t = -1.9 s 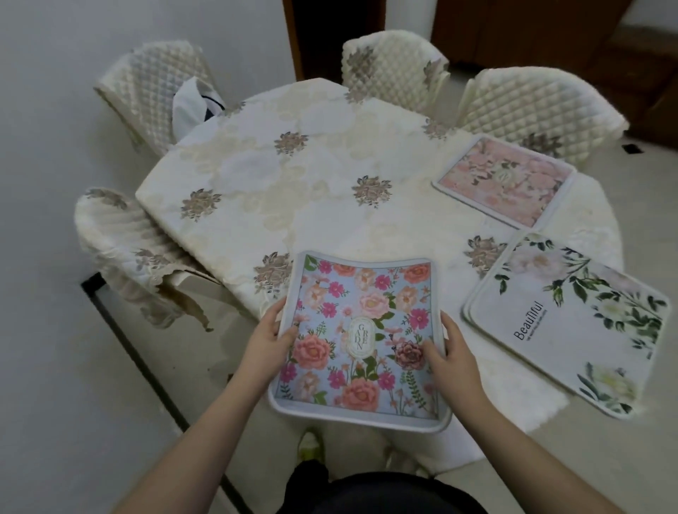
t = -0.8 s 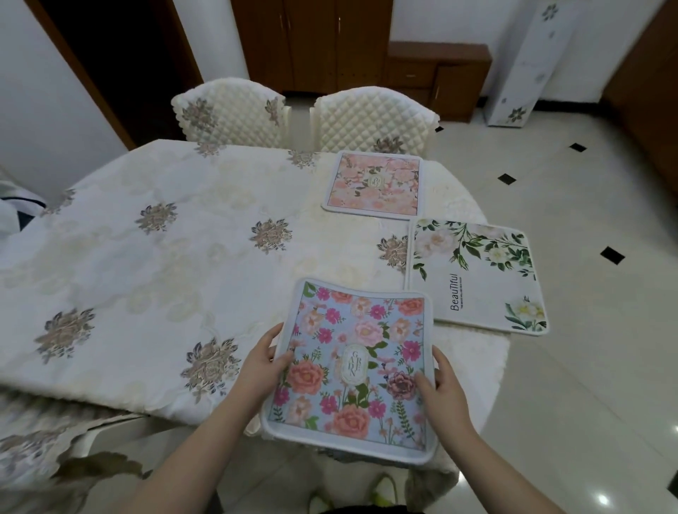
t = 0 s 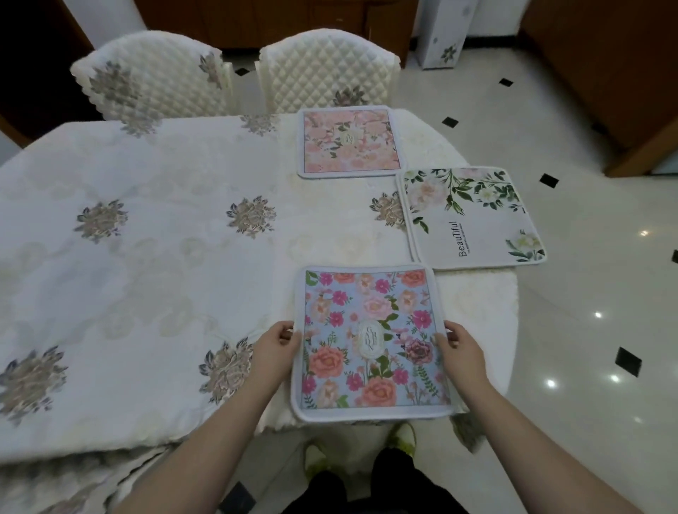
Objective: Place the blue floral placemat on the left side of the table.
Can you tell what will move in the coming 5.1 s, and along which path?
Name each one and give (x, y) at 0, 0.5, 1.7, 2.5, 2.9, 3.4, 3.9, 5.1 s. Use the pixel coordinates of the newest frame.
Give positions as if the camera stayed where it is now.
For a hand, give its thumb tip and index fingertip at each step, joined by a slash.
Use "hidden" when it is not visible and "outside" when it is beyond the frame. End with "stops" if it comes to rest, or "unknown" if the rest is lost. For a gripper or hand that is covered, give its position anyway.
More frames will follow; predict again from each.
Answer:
left hand: (299, 329)/(298, 327) (301, 342)/(297, 333) (294, 333)/(285, 321) (317, 314)/(310, 294) (324, 306)/(319, 289) (342, 298)/(336, 275) (339, 298)/(328, 271) (362, 337)/(355, 308)
right hand: (438, 332)/(439, 322) (443, 342)/(444, 328) (441, 329)/(443, 315) (440, 326)/(440, 317) (381, 301)/(382, 281) (353, 295)/(355, 272) (393, 296)/(397, 272) (372, 332)/(375, 303)

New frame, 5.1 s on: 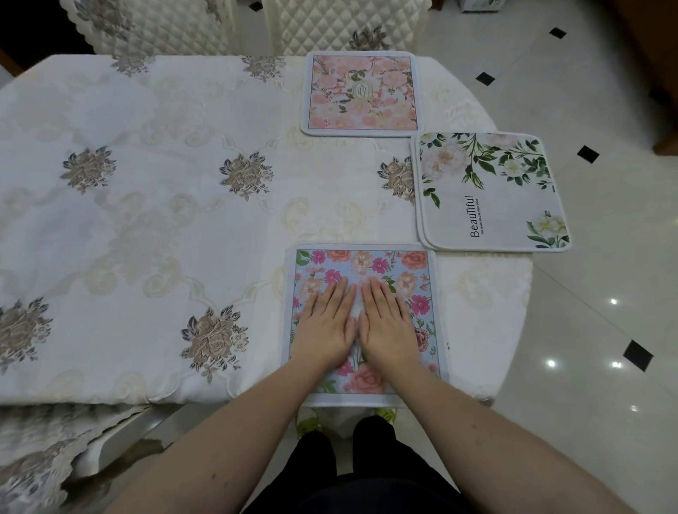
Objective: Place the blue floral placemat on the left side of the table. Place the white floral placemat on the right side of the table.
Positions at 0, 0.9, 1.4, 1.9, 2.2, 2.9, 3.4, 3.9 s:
left hand: (352, 316)/(349, 285) (315, 323)/(305, 290) (346, 355)/(342, 321) (318, 364)/(313, 324) (306, 370)/(303, 327) (355, 356)/(357, 321) (537, 437)/(550, 372) (660, 477)/outside
right hand: (363, 312)/(370, 282) (412, 332)/(421, 303) (351, 352)/(362, 318) (388, 360)/(394, 327) (403, 365)/(412, 333) (441, 378)/(459, 356) (565, 443)/(612, 411) outside

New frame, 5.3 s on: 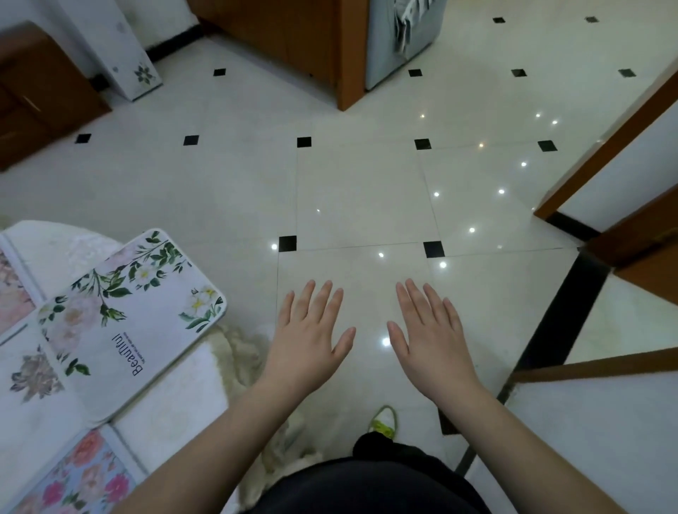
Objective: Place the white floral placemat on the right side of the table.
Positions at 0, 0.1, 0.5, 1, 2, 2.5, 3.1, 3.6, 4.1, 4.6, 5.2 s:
white floral placemat: (127, 320) (127, 320) (127, 320) (127, 320) (127, 320) (127, 320) (127, 320) (127, 320) (127, 320) (127, 320) (130, 305)
left hand: (351, 327)/(336, 290) (361, 311)/(343, 278) (360, 275)/(341, 249) (313, 215)/(299, 191) (235, 152)/(213, 149) (200, 181)/(172, 190) (125, 245)/(90, 260) (125, 294)/(100, 319) (140, 307)/(126, 334) (151, 320)/(138, 345) (149, 323)/(144, 358)
right hand: (393, 320)/(404, 280) (406, 308)/(415, 268) (400, 265)/(404, 229) (342, 202)/(343, 171) (252, 135)/(239, 116) (208, 154)/(184, 141) (130, 217)/(98, 211) (97, 271)/(58, 277) (114, 298)/(80, 315) (121, 290)/(91, 309) (117, 275)/(84, 287)

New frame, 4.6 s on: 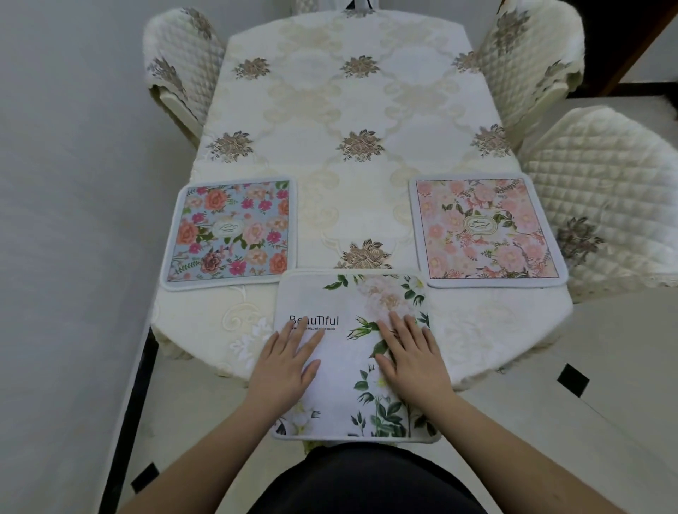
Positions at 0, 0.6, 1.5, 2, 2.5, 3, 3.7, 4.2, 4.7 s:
white floral placemat: (357, 350) (357, 349) (355, 354) (349, 338) (345, 330) (322, 353) outside outside outside
left hand: (318, 358)/(317, 331) (306, 356)/(299, 329) (295, 361)/(276, 319) (276, 344)/(255, 303) (264, 338)/(239, 295) (245, 371)/(210, 331) outside outside outside
right hand: (379, 352)/(383, 318) (403, 358)/(415, 324) (415, 354)/(430, 313) (419, 330)/(432, 285) (422, 316)/(436, 267) (390, 326)/(398, 280) (179, 447)/(152, 400) (60, 496)/(30, 444) (77, 366)/(65, 315)

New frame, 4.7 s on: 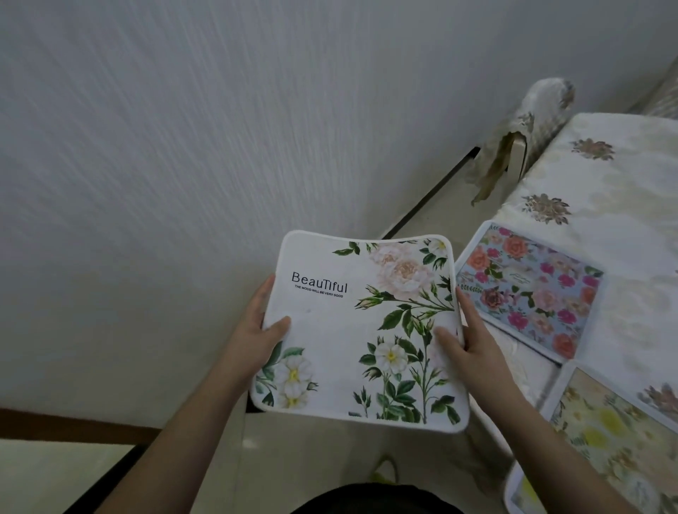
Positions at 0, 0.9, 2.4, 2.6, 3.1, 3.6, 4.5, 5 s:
white floral placemat: (362, 329) (334, 233) (425, 147) (433, 138) (454, 121) (497, 106) (563, 89) (592, 97)
left hand: (288, 319)/(276, 278) (279, 221)/(273, 190) (381, 131)/(385, 109) (392, 125)/(398, 103) (420, 108)/(428, 89) (465, 92)/(473, 75) (536, 75)/(552, 54) (587, 76)/(609, 64)
right hand: (436, 329)/(453, 288) (389, 235)/(411, 205) (469, 157)/(495, 135) (475, 146)/(503, 124) (493, 130)/(520, 103) (536, 119)/(566, 92) (599, 104)/(637, 91) (609, 118)/(650, 110)

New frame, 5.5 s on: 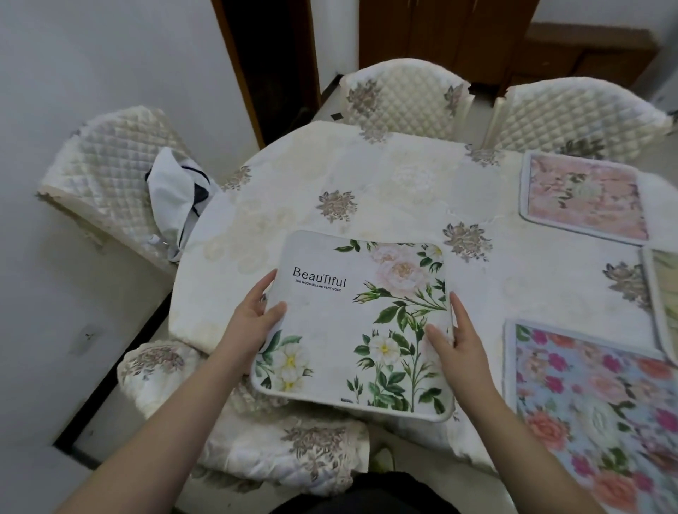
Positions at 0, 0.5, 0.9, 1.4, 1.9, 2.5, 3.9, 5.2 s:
white floral placemat: (359, 320) (357, 318) (343, 320) (342, 320) (344, 322) stops
left hand: (285, 304)/(278, 272) (296, 298)/(294, 287) (287, 300)/(289, 291) (287, 302)/(292, 291) (289, 306)/(293, 289) (293, 296)/(293, 277) (334, 281)/(341, 257) (340, 310)/(345, 287)
right hand: (427, 323)/(450, 289) (417, 332)/(443, 310) (405, 333)/(410, 331) (402, 342)/(403, 341) (401, 343)/(408, 336) (411, 327)/(422, 314) (388, 292)/(402, 274) (352, 313)/(363, 294)

